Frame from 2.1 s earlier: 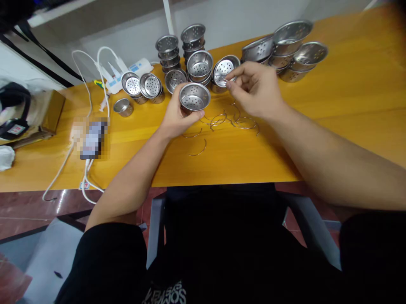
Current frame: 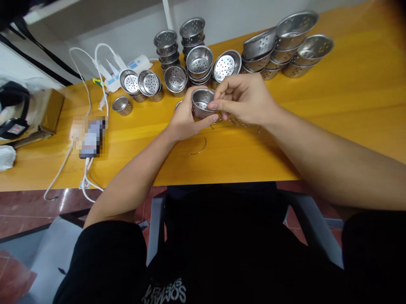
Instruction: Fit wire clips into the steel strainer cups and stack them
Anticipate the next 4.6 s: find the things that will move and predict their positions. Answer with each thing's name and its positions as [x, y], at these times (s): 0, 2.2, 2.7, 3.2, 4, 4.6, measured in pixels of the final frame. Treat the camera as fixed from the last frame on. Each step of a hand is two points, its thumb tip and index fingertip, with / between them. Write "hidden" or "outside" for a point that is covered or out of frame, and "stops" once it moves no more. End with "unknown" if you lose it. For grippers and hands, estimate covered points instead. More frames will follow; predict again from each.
perforated steel strainer cup: [204, 102] [325, 34] stops
perforated steel strainer cup: [178, 106] [178, 106] [178, 106] [186, 106] [189, 104] [189, 105]
left hand: [214, 116]/[207, 88] [194, 100]/[189, 85] [196, 103]/[185, 86] [187, 120]/[182, 95] [196, 118]/[188, 93] [194, 120]/[188, 96]
right hand: [203, 112]/[213, 104] [304, 53]/[322, 48] unknown

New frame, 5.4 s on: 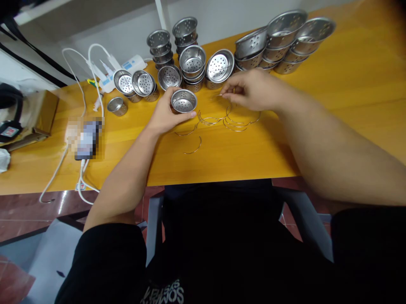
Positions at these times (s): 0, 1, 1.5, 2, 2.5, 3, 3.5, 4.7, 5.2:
perforated steel strainer cup: [183, 103] [179, 95] [179, 94] [180, 96] [194, 101] [197, 102] [198, 103] [197, 105] [198, 106]
curved wire clip: [224, 96] [220, 94] [220, 94] [217, 90] [205, 91] [204, 92] [205, 93] [203, 106] [201, 107]
left hand: [196, 117]/[184, 94] [190, 112]/[179, 82] [189, 113]/[178, 82] [193, 114]/[179, 82] [202, 117]/[195, 89] [206, 120]/[197, 90] [208, 121]/[197, 91] [207, 121]/[202, 97] [208, 121]/[201, 98]
right hand: [223, 98]/[221, 101] [211, 100]/[218, 97] [220, 100]/[217, 98] [212, 96]/[216, 94] [195, 95]/[204, 96] [194, 97]/[202, 96] [193, 97]/[202, 94] [203, 116]/[210, 104] [196, 113]/[209, 104]

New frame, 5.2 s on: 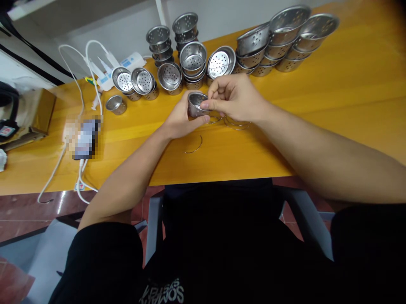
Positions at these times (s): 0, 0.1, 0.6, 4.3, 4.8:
perforated steel strainer cup: [199, 105] [198, 105] [198, 103] [328, 11] [328, 11]
left hand: [209, 119]/[202, 96] [209, 119]/[202, 96] [204, 117]/[199, 92] [164, 77]/[148, 83] unknown
right hand: [197, 112]/[210, 103] [196, 112]/[208, 103] [203, 96]/[205, 92] [220, 114]/[219, 105] [202, 129]/[197, 119]

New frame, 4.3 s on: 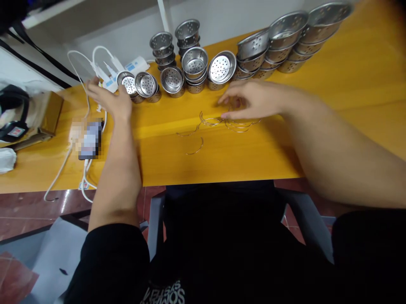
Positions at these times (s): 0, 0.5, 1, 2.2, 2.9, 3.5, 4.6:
perforated steel strainer cup: hidden hidden [102, 80] [186, 96] [189, 100] [190, 103] [186, 100]
curved wire clip: [203, 119] [202, 119] hidden [213, 111] [214, 98] [218, 89] [218, 86]
right hand: [221, 116]/[221, 107] [203, 130]/[199, 120] unknown

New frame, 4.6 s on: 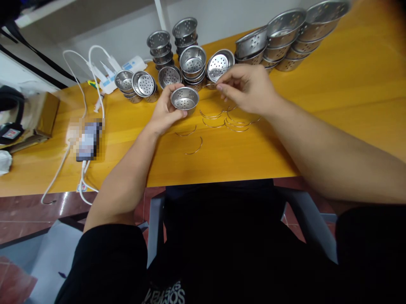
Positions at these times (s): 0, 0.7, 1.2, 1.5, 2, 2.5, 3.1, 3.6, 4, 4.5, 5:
perforated steel strainer cup: [184, 100] [181, 103] [182, 98] [182, 102] [180, 95] [179, 99] [183, 97] [197, 103] stops
curved wire clip: [216, 85] [217, 85] [216, 84] [216, 85] [216, 85] [216, 85] [213, 86] [206, 91] stops
left hand: [183, 120]/[182, 88] [192, 120]/[183, 93] [189, 115]/[182, 86] [192, 119]/[183, 90] [189, 112]/[180, 82] [191, 115]/[179, 88] [189, 117]/[182, 86] [201, 120]/[196, 90] [205, 120]/[196, 88] [210, 121]/[199, 89] [207, 120]/[198, 91]
right hand: [216, 90]/[214, 91] [218, 88]/[216, 91] [217, 90]/[216, 91] [216, 90]/[214, 91] [217, 90]/[215, 92] [211, 92]/[215, 92] [204, 95]/[212, 92] [197, 99]/[204, 98] stops

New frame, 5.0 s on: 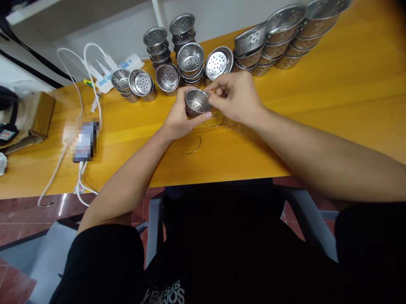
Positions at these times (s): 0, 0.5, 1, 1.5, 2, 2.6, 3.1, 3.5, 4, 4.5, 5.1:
perforated steel strainer cup: [198, 103] [198, 103] [197, 104] [196, 104] [190, 100] [199, 87] outside [288, 9] stops
curved wire clip: [206, 93] [203, 96] [202, 104] [200, 104] [192, 103] hidden hidden hidden hidden hidden hidden
left hand: [206, 120]/[196, 90] [209, 121]/[197, 91] [204, 122]/[200, 94] [204, 121]/[198, 95] [198, 117]/[193, 89] [199, 118]/[193, 85] [196, 114]/[193, 88] [197, 114]/[196, 89] [196, 115]/[195, 92] [151, 70]/[143, 49] [181, 46]/[149, 8]
right hand: [195, 98]/[205, 99] [192, 99]/[200, 96] [192, 110]/[209, 100] [195, 108]/[206, 102] [202, 111]/[199, 104] [205, 103]/[207, 94] [287, 37]/[303, 5] [281, 51]/[290, 17] [275, 45]/[299, 6] [270, 32]/outside [277, 27]/[279, 5]

